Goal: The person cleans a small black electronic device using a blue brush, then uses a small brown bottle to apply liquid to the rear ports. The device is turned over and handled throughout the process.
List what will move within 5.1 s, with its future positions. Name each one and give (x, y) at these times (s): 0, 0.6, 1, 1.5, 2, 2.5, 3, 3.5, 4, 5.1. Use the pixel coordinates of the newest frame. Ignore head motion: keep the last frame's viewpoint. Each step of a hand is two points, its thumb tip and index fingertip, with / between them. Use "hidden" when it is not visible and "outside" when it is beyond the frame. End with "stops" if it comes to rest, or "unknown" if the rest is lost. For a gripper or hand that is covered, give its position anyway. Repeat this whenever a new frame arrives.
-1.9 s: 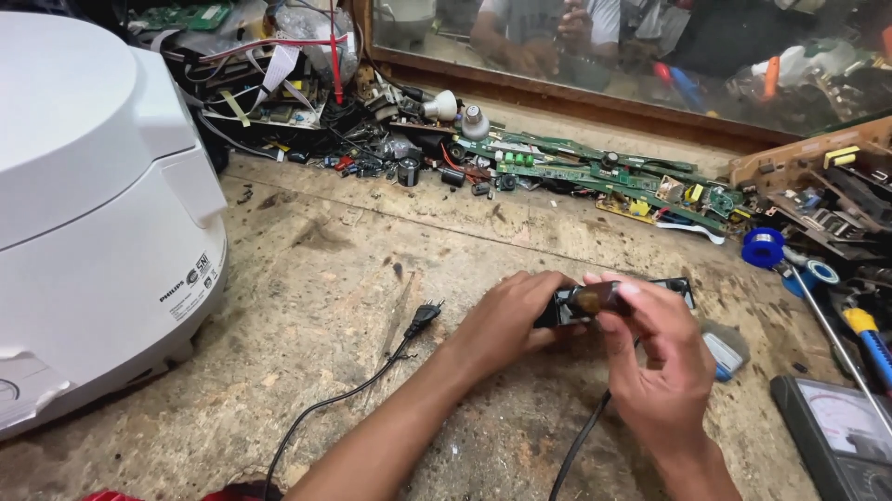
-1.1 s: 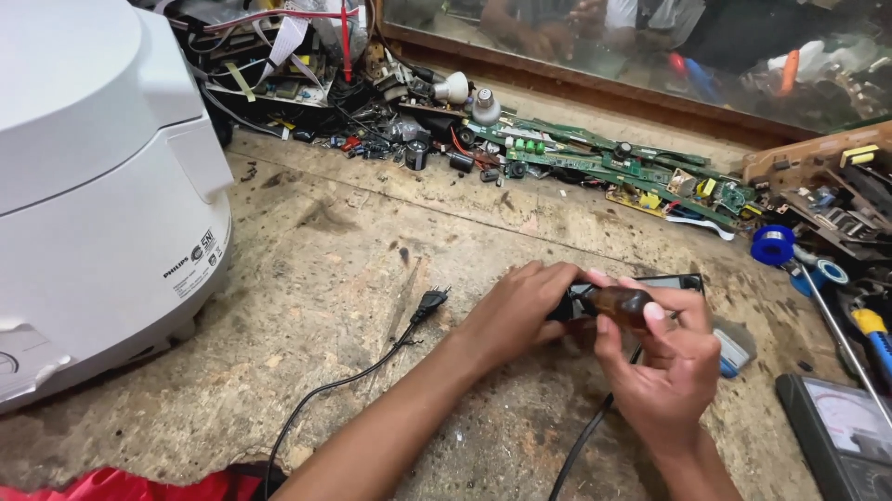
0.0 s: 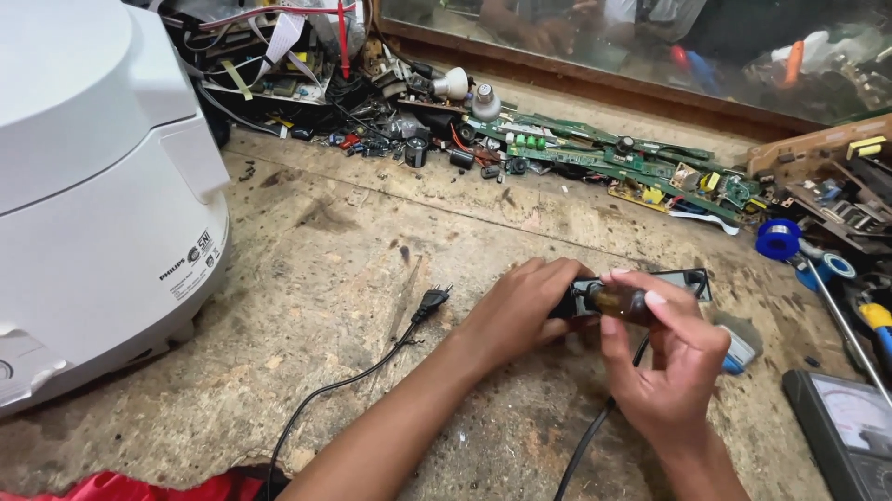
small black set-top box: (630, 292) (629, 292) (633, 293) (637, 296) (641, 299) (645, 304) (654, 304) (647, 305) (645, 308) (636, 308)
brown-handled screwdriver: (622, 302) (626, 301) (629, 308) (653, 309) (748, 312) (719, 305) (737, 311) (727, 313) (727, 315) (720, 316)
left hand: (566, 326)/(583, 283) (583, 328)/(588, 283) (574, 324)/(590, 284) (595, 329)/(592, 283) (600, 340)/(595, 280) (599, 337)/(590, 283) (588, 300)/(592, 284) (585, 299)/(584, 287) (556, 292)/(586, 287) (572, 266)/(557, 264)
right hand: (605, 321)/(626, 289) (624, 321)/(654, 304) (619, 328)/(652, 311) (642, 323)/(660, 290) (672, 327)/(685, 281) (638, 336)/(664, 283) (649, 337)/(681, 287) (645, 338)/(671, 290) (644, 342)/(672, 294) (638, 344)/(663, 298)

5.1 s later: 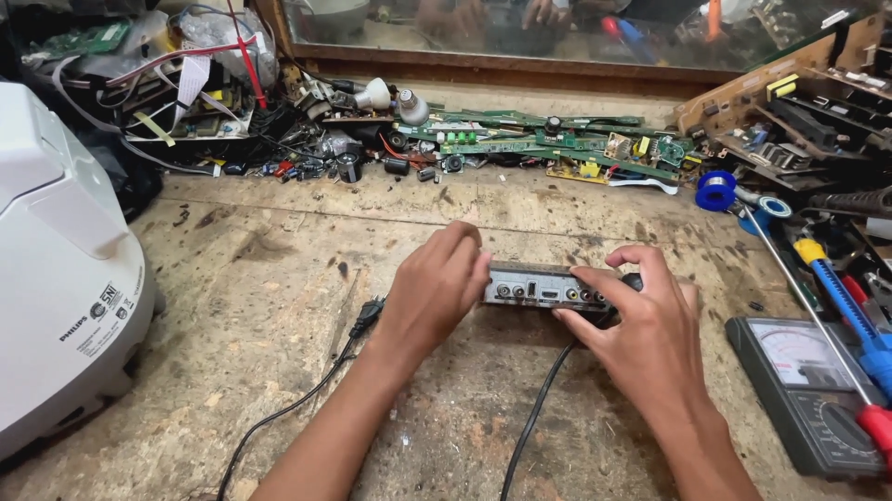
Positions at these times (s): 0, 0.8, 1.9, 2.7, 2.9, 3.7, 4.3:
brown-handled screwdriver: (631, 281) (633, 282) (635, 262) (602, 276) (596, 273) (613, 264) (611, 262)
left hand: (486, 256)/(475, 257) (421, 264)/(442, 249) (521, 306)/(511, 267) (504, 310)/(505, 278) (496, 306)/(506, 277) (509, 310)/(505, 274) (495, 305)/(503, 279)
right hand: (563, 321)/(577, 273) (563, 326)/(580, 271) (617, 286)/(659, 253) (582, 290)/(623, 271) (582, 282)/(612, 270) (612, 275)/(629, 256) (621, 283)/(646, 269)

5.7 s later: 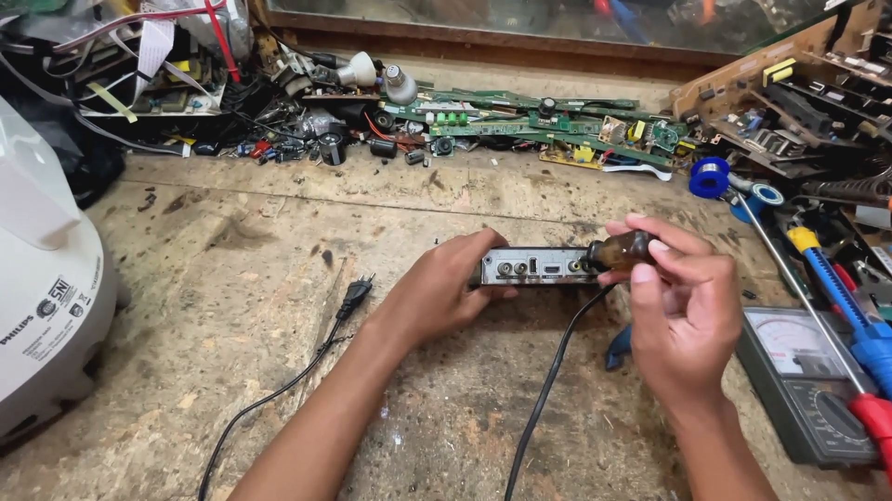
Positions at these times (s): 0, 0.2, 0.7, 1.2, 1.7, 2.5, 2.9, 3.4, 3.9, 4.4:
brown-handled screwdriver: (617, 252) (615, 262) (616, 262) (616, 257) (645, 268) (630, 264) (626, 268) (628, 258) (626, 260) (642, 270)
right hand: (644, 267)/(662, 266) (611, 276)/(656, 274) (616, 272)/(636, 259) (625, 263)/(642, 261) (625, 264)/(641, 247) (630, 275)/(658, 268) (645, 289)/(661, 285) (623, 274)/(659, 248) (622, 274)/(647, 245) (657, 287)/(655, 273)

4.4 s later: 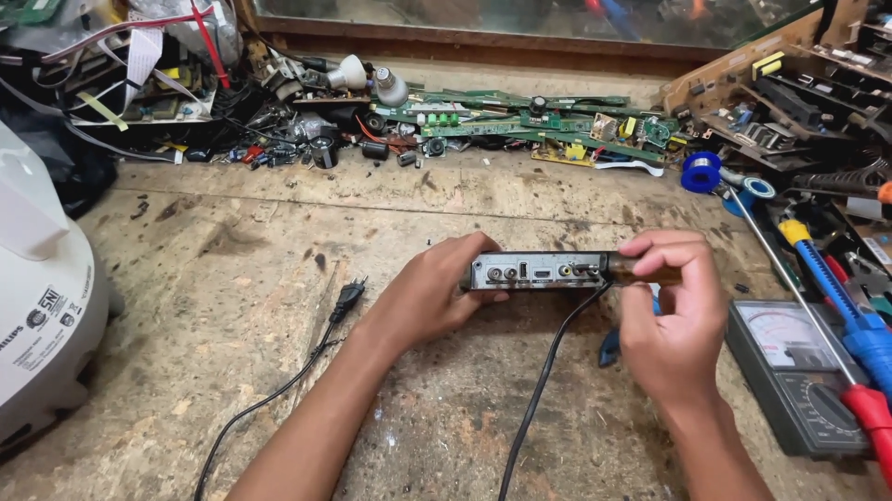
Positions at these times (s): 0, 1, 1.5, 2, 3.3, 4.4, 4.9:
small black set-top box: (545, 271) (544, 285) (544, 285) (550, 280) (540, 292) stops
brown-handled screwdriver: (627, 267) (605, 294) (603, 298) (667, 301) (624, 313) (622, 256) (605, 260)
left hand: (475, 299)/(495, 259) (481, 307)/(500, 277) (482, 307)/(505, 275) (469, 303)/(496, 264) (538, 299)/(525, 286) (533, 315)/(537, 269) (533, 315)/(537, 267)
right hand: (643, 283)/(640, 269) (575, 290)/(587, 288) (577, 298)/(588, 290) (592, 332)/(604, 262) (580, 339)/(571, 296) (613, 283)/(673, 239) (594, 290)/(649, 251)

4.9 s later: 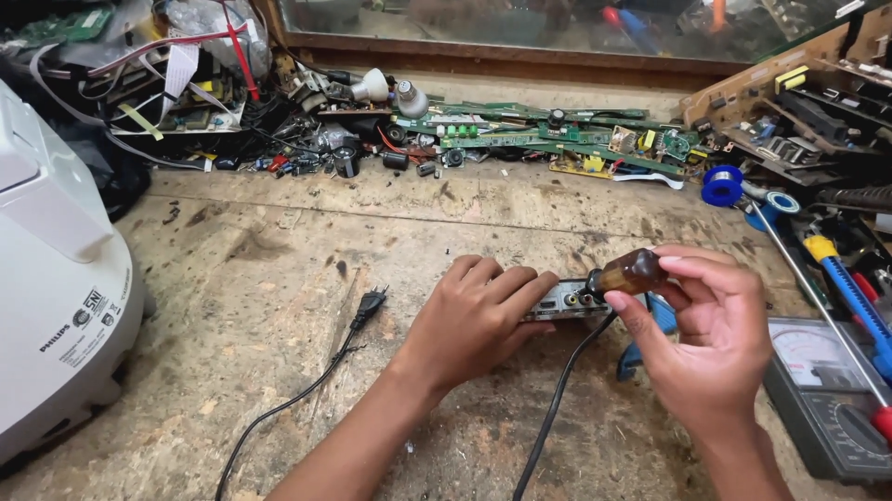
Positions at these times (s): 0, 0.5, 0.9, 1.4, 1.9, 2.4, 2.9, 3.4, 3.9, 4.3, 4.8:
small black set-top box: (555, 301) (554, 300) (556, 299) (555, 297) (555, 298) (558, 296) (562, 294) (569, 297) stops
brown-handled screwdriver: (626, 274) (624, 274) (613, 275) (622, 278) (619, 271) (615, 278) (614, 286) (621, 275) (631, 272) (691, 277) (663, 313)
left hand: (551, 327)/(557, 279) (552, 325)/(554, 280) (551, 325)/(555, 279) (549, 323)/(555, 278) (551, 320)/(553, 279) (557, 317)/(568, 282) (556, 320)/(570, 284) (554, 315)/(571, 284) (554, 316)/(570, 286) (546, 325)/(585, 289) (550, 325)/(580, 292)
right hand: (615, 303)/(672, 266) (617, 303)/(670, 268) (617, 304)/(641, 274) (623, 301)/(645, 271) (625, 299)/(647, 271) (612, 305)/(642, 271) (604, 307)/(646, 283) (617, 303)/(645, 268) (637, 296)/(664, 264) (705, 286)/(713, 261) (629, 337)/(604, 273)

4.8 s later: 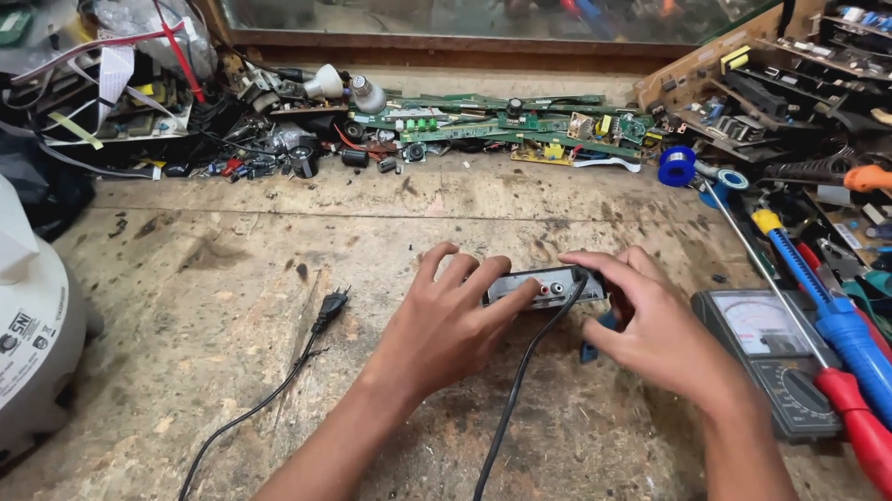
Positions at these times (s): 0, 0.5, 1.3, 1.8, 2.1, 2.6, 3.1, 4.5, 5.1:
small black set-top box: (532, 287) (537, 302) (512, 314) (504, 315) (501, 312) (515, 296) stops
brown-handled screwdriver: (617, 296) (623, 305) (622, 313) (611, 312) (609, 310) (612, 301) (646, 249) (623, 261) (629, 255)
left hand: (510, 316)/(535, 280) (527, 327)/(535, 308) (394, 234)/(396, 229) (402, 256)/(405, 243) (413, 236)/(409, 212) (515, 343)/(505, 273) (513, 321)/(508, 272) stops
right hand: (586, 322)/(561, 261) (581, 332)/(566, 288) (575, 349)/(569, 304) (566, 352)/(560, 304) (558, 347)/(555, 304) (562, 329)/(564, 281) (623, 265)/(677, 224) (602, 276)/(639, 253) (608, 268)/(646, 236)

